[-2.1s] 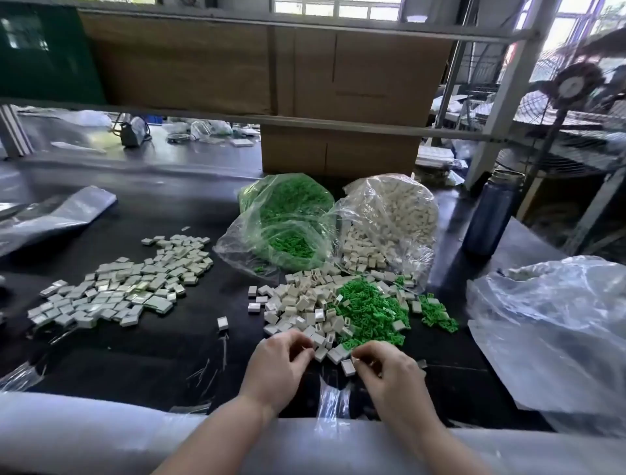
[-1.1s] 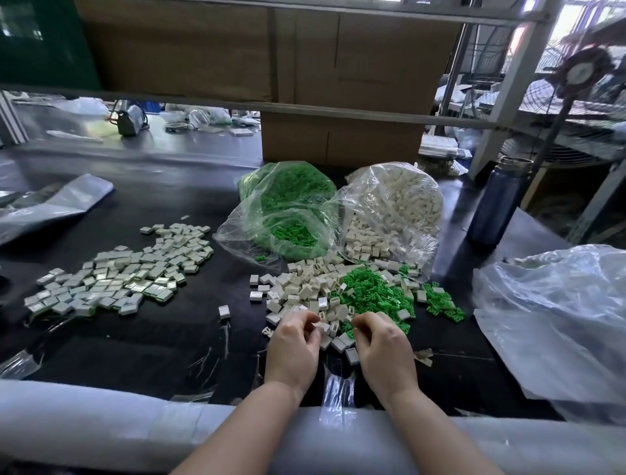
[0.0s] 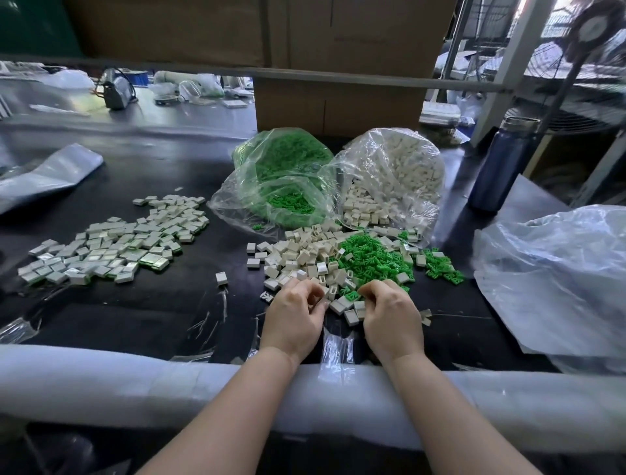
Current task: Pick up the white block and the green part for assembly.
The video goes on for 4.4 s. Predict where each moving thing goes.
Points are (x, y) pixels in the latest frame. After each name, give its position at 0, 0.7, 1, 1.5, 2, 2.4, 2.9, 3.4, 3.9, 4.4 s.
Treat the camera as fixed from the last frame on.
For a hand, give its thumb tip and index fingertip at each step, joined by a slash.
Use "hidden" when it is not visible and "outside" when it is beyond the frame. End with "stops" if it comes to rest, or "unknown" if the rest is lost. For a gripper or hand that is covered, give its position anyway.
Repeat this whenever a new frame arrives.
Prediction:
small white block: hidden hidden hidden hidden hidden hidden (336, 327) (338, 321) (332, 310) (335, 308)
left hand: (325, 295)/(324, 290) (327, 304)/(325, 292) (324, 297)/(322, 290) (323, 291)/(320, 286) (315, 284)/(318, 282) (310, 284)/(320, 278) (318, 302)/(329, 297) (349, 315)/(338, 309) (341, 310)/(341, 299) (335, 303)/(335, 298)
right hand: (371, 295)/(360, 287) (390, 301)/(380, 289) (389, 303)/(377, 289) (387, 301)/(379, 292) (369, 293)/(374, 291) (369, 283)/(371, 289) (364, 289)/(367, 300) (365, 288)/(369, 298) (365, 294)/(368, 301) (356, 295)/(358, 304)

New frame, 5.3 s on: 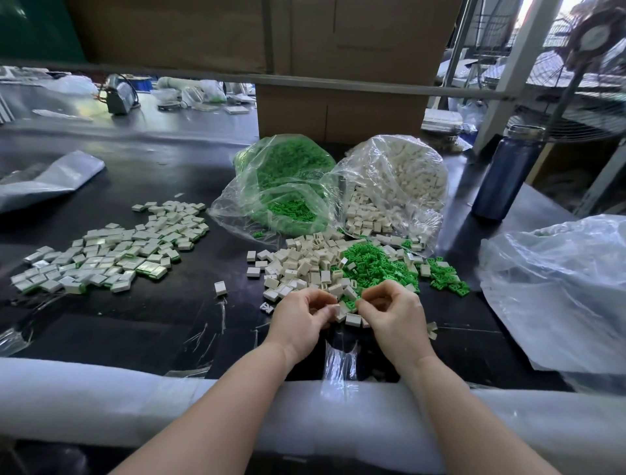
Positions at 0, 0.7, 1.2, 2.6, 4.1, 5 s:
small green plastic part: (359, 299) (357, 299) (352, 304) (350, 308) (347, 303) (348, 311)
left hand: (337, 306)/(340, 301) (343, 305)/(346, 301) (345, 308)/(346, 302) (345, 309)/(345, 304) (341, 306)/(343, 301) (342, 316)/(348, 315)
right hand: (355, 301)/(360, 300) (350, 305)/(356, 295) (347, 311)/(352, 303) (344, 312)/(351, 305) (345, 304)/(347, 311) (343, 313)/(348, 324)

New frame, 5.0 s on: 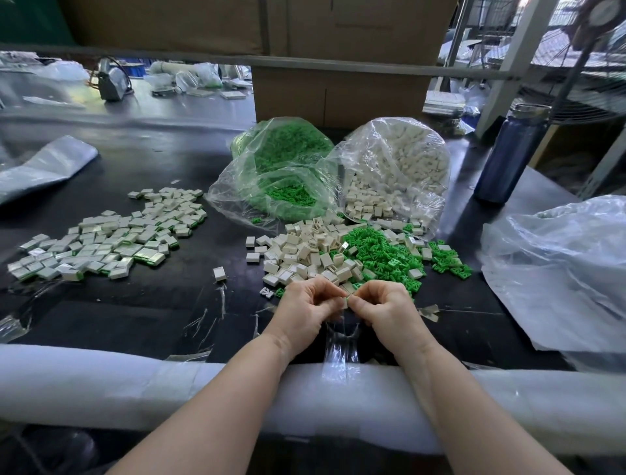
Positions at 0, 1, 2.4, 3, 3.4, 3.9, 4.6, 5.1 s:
right hand: (344, 296)/(349, 308) (347, 287)/(346, 294) (346, 289)/(345, 294) (348, 290)/(348, 296) stops

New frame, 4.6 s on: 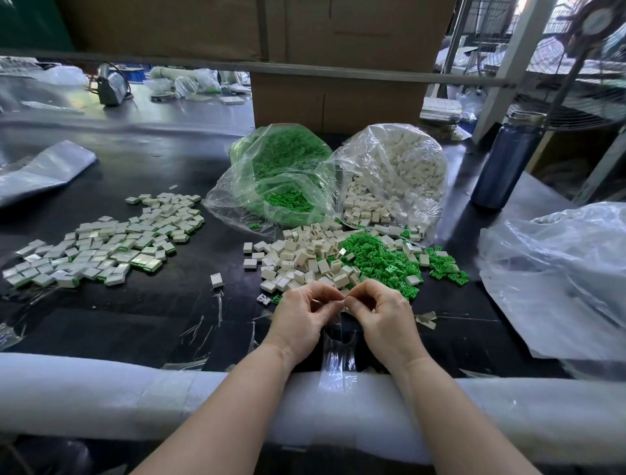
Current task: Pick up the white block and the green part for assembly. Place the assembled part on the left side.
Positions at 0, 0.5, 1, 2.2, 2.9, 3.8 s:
small white block: (342, 303) (341, 305) (337, 318) stops
right hand: (344, 297)/(344, 303) (345, 297)/(347, 303) (354, 290)/(349, 290) unknown

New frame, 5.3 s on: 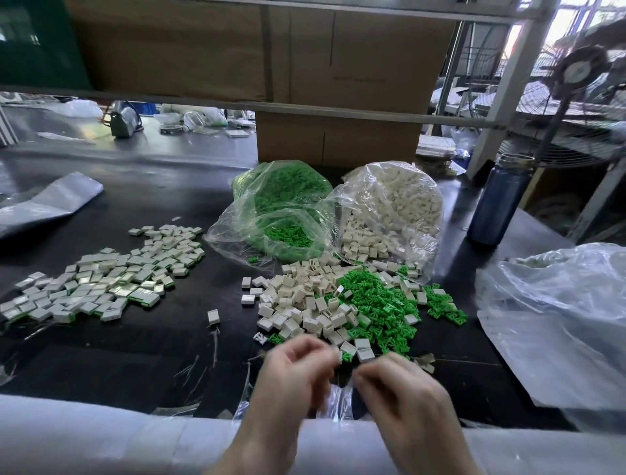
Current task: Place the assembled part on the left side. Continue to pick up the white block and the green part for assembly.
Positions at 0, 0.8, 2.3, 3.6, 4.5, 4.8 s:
small white block: hidden (337, 356) (344, 334) (339, 325) (345, 334) (345, 339)
small green plastic part: (346, 356) (346, 356) (347, 333) (348, 329) (350, 334) hidden

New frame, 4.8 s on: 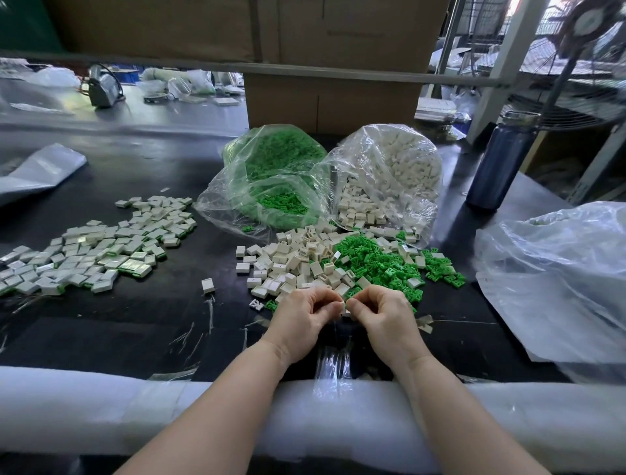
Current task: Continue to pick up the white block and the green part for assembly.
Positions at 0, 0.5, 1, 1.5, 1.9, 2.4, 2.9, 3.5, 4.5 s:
right hand: (345, 299)/(347, 310) (361, 293)/(349, 281) (345, 295)/(343, 298) (347, 295)/(349, 304) (343, 301)/(347, 312) (343, 298)/(345, 307) (348, 299)/(342, 295) (357, 294)/(354, 302) (344, 303)/(348, 314)

